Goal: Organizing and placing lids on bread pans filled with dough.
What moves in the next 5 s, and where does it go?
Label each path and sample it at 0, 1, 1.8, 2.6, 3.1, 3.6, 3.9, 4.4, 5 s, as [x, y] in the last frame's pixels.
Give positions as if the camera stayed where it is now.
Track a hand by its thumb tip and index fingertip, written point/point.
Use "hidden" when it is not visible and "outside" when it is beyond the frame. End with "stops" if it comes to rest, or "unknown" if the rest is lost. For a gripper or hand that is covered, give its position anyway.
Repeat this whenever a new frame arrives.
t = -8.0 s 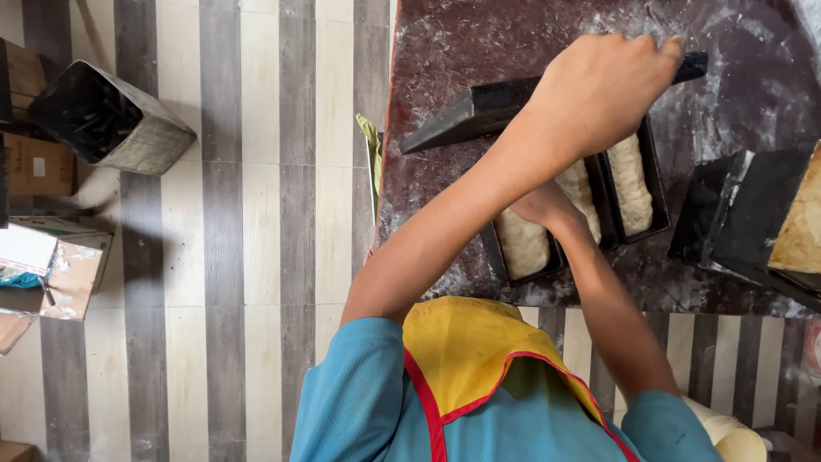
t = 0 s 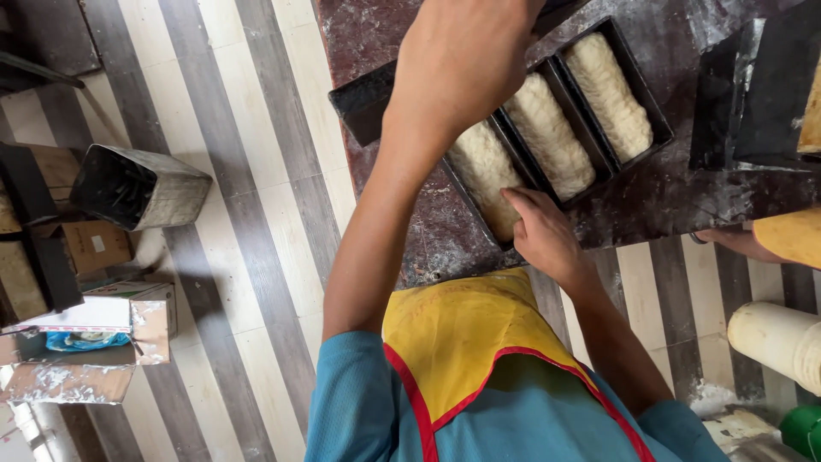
black metal pan lid: [391, 92] [459, 72] [458, 55] [464, 54] [456, 47] [448, 54] [456, 56] [463, 56] [461, 51]
left hand: [513, 28]/[529, 0] [480, 76]/[487, 3] [480, 55]/outside [476, 46]/outside [489, 46]/outside [489, 39]/outside [496, 53]/outside [506, 55]/outside [515, 45]/outside
right hand: [523, 221]/[505, 189] [502, 242]/[489, 234] [533, 153]/[522, 150] [599, 108]/[584, 111] [604, 127]/[589, 130] [594, 126]/[578, 128] [584, 117]/[571, 121] [579, 87]/[564, 93] [611, 125]/[594, 124]

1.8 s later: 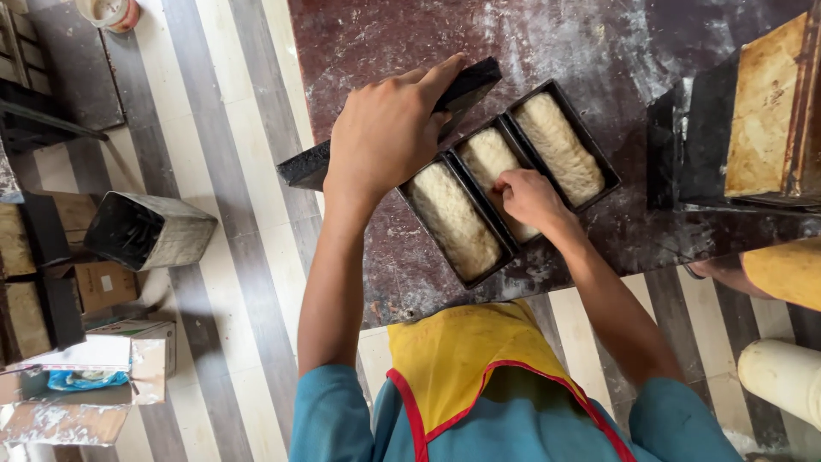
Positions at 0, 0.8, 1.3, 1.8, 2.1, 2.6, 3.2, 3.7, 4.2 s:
left hand: [437, 114]/[455, 55] [432, 107]/[461, 46] [442, 108]/[459, 44] [443, 101]/[455, 49] [448, 114]/[464, 48] [457, 116]/[471, 47] [465, 108]/[465, 39] [452, 102]/[467, 35] [455, 101]/[476, 34]
right hand: [509, 191]/[499, 188] [571, 152]/[558, 154] [576, 170]/[563, 172] [568, 168]/[553, 169] [558, 159]/[547, 162] [553, 132]/[540, 137] [582, 169]/[568, 167] [584, 190]/[572, 195] [513, 177]/[500, 180]

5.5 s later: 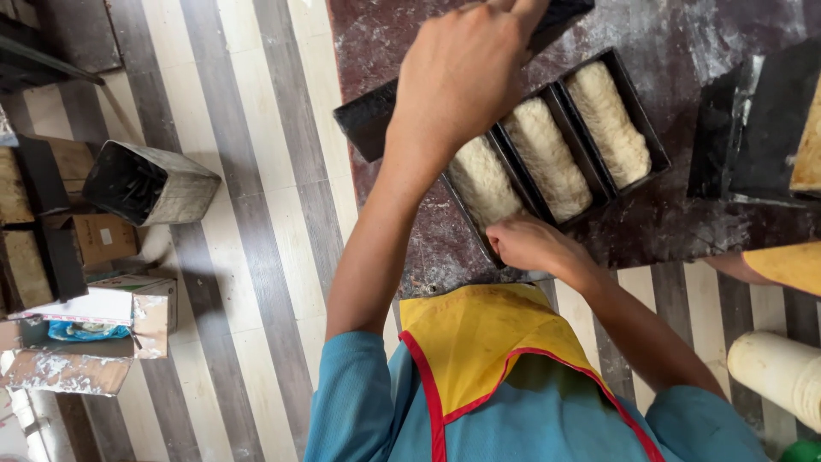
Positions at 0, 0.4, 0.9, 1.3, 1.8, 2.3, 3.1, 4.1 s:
black metal pan lid: [462, 71] [464, 72] [464, 71] [466, 78] [462, 78] [463, 85] [458, 91] [456, 104]
left hand: [503, 48]/outside [505, 52]/outside [500, 54]/outside [511, 55]/outside [499, 57]/outside [509, 68]/outside [507, 67]/outside [508, 92]/[531, 25]
right hand: [502, 240]/[501, 246] [501, 240]/[497, 245] [563, 201]/[552, 199] [558, 194]/[545, 195] [533, 152]/[525, 155] [615, 125]/[597, 123] [601, 150]/[581, 149] [604, 142]/[593, 143]

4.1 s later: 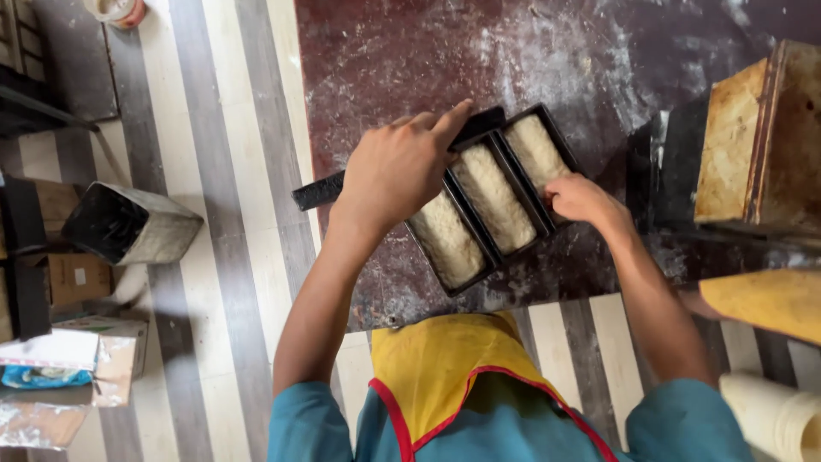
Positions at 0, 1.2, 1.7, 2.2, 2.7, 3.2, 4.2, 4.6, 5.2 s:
black metal pan lid: [400, 158] [414, 167] [406, 167] [415, 168] [384, 130] [402, 156] [560, 170] [555, 159] [547, 131]
left hand: [445, 152]/[465, 100] [441, 167]/[468, 110] [445, 160]/[462, 114] [446, 157]/[465, 112] [297, 174]/[255, 145] [238, 277]/[189, 258] [464, 211]/[443, 196] [467, 209]/[442, 198] [517, 191]/[471, 182]
right hand: [556, 199]/[548, 199] [540, 172]/[532, 178] [552, 178]/[540, 179] [564, 190]/[550, 186] [515, 191]/[502, 188] [496, 209]/[488, 213] [651, 156]/[639, 153] [632, 152]/[668, 142] [538, 158]/[565, 127]

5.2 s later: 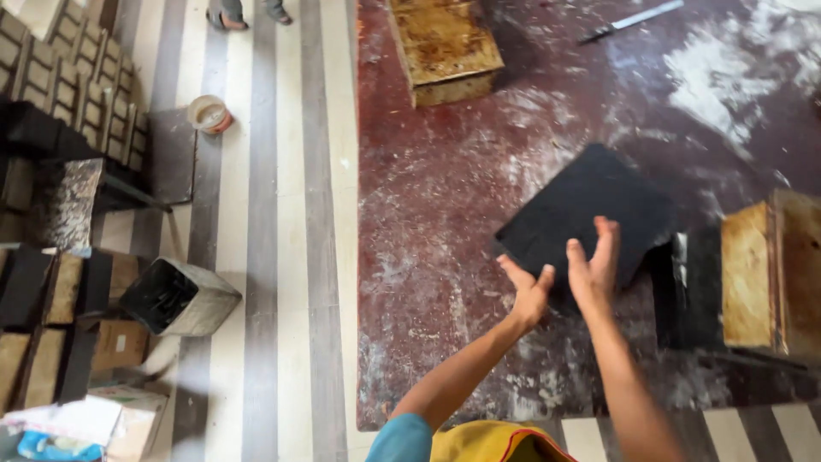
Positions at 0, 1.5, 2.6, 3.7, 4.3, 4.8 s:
black metal pan lid: [588, 218] [641, 176] stops
golden stained lidded bread pan: [443, 45] [472, 133] [486, 276] [487, 284] [490, 284] [489, 276]
left hand: [548, 267]/[504, 253] [382, 211]/[367, 195] [385, 249]/[378, 262] [414, 201]/[392, 218] [421, 201]/[393, 215] [423, 221]/[409, 197]
right hand: [573, 240]/[598, 217] [453, 179]/[456, 188] [569, 283]/[583, 286] [562, 257]/[572, 264] [566, 258]/[575, 268] [573, 255]/[584, 261]

